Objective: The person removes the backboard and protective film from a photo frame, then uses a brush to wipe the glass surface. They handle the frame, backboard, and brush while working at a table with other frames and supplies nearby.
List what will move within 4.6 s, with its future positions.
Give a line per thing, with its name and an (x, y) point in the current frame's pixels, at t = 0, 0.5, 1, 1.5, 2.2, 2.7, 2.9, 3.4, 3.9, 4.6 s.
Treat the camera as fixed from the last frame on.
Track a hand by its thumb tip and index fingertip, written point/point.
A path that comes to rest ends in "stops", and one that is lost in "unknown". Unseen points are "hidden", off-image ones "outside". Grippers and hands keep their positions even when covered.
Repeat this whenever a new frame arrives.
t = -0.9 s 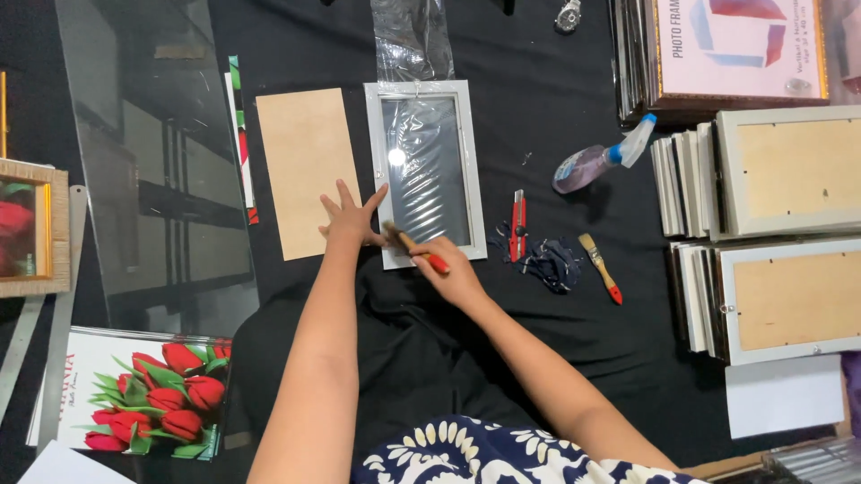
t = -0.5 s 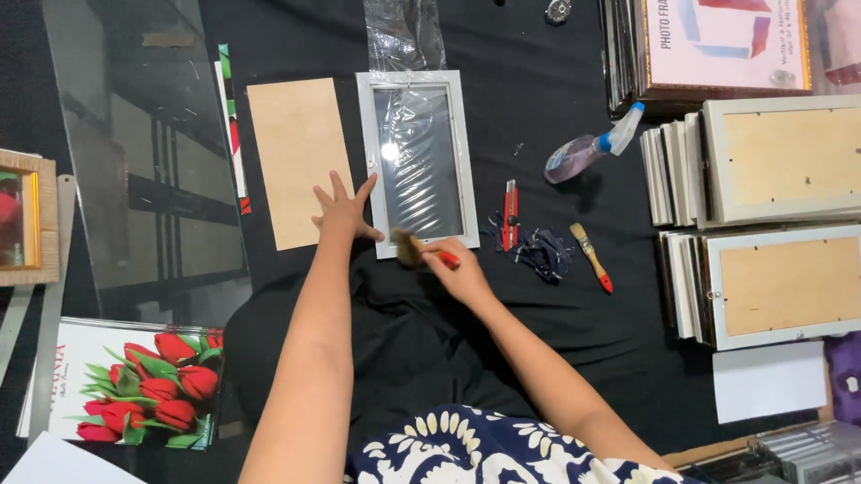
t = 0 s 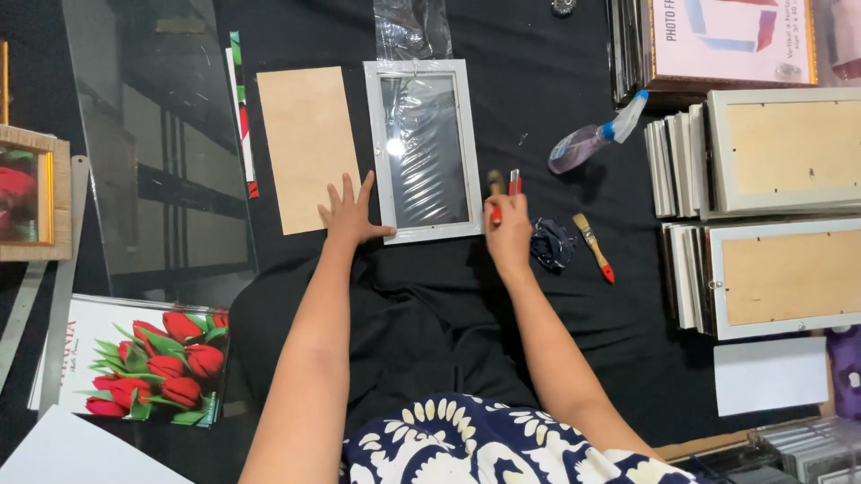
wide paintbrush with red-tipped handle: (495, 196) (430, 207) (420, 201) (409, 121) (412, 212) (484, 196) (506, 206) (487, 212) (476, 214) (468, 214)
left hand: (395, 235)/(371, 172) (394, 236)/(373, 194) (402, 234)/(367, 190) (402, 243)/(371, 202) (403, 241)/(371, 188) (386, 233)/(365, 186) (371, 212)/(372, 208) (387, 238)/(383, 226) (393, 231)/(389, 230) (340, 209)/(344, 208)
right hand: (485, 207)/(485, 203) (437, 204)/(437, 201) (427, 191)/(428, 194) (415, 100)/(418, 106) (421, 195)/(420, 199) (478, 192)/(484, 199) (515, 197)/(517, 205) (499, 208)/(497, 212) (484, 211)/(484, 214) (475, 211)/(475, 216)

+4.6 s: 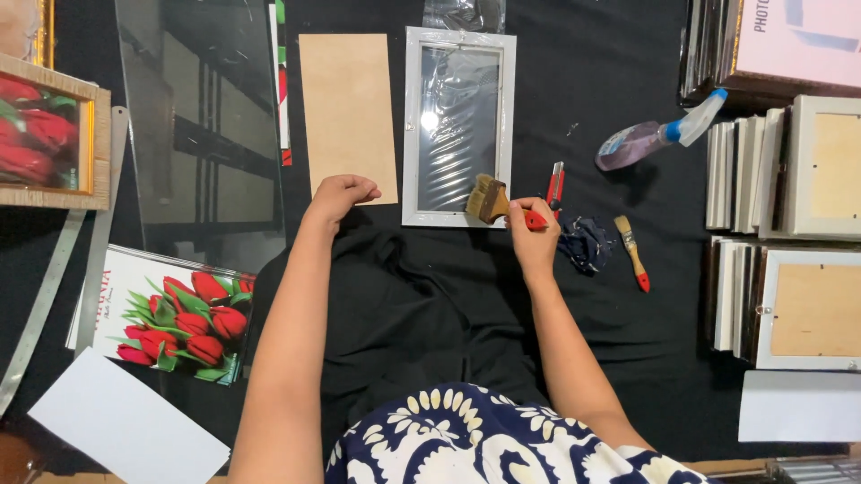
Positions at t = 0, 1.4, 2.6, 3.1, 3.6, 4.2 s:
wide paintbrush with red-tipped handle: (503, 206) (437, 199) (431, 101) (498, 45) (494, 94) (563, 165)
left hand: (370, 186)/(374, 186) (325, 181)/(306, 172) (412, 170)/(400, 148) stops
right hand: (512, 204)/(510, 209) (446, 193)/(447, 195) (448, 86)/(452, 88) (486, 42)/(490, 40) (504, 96)/(507, 94) (616, 184)/(639, 177)

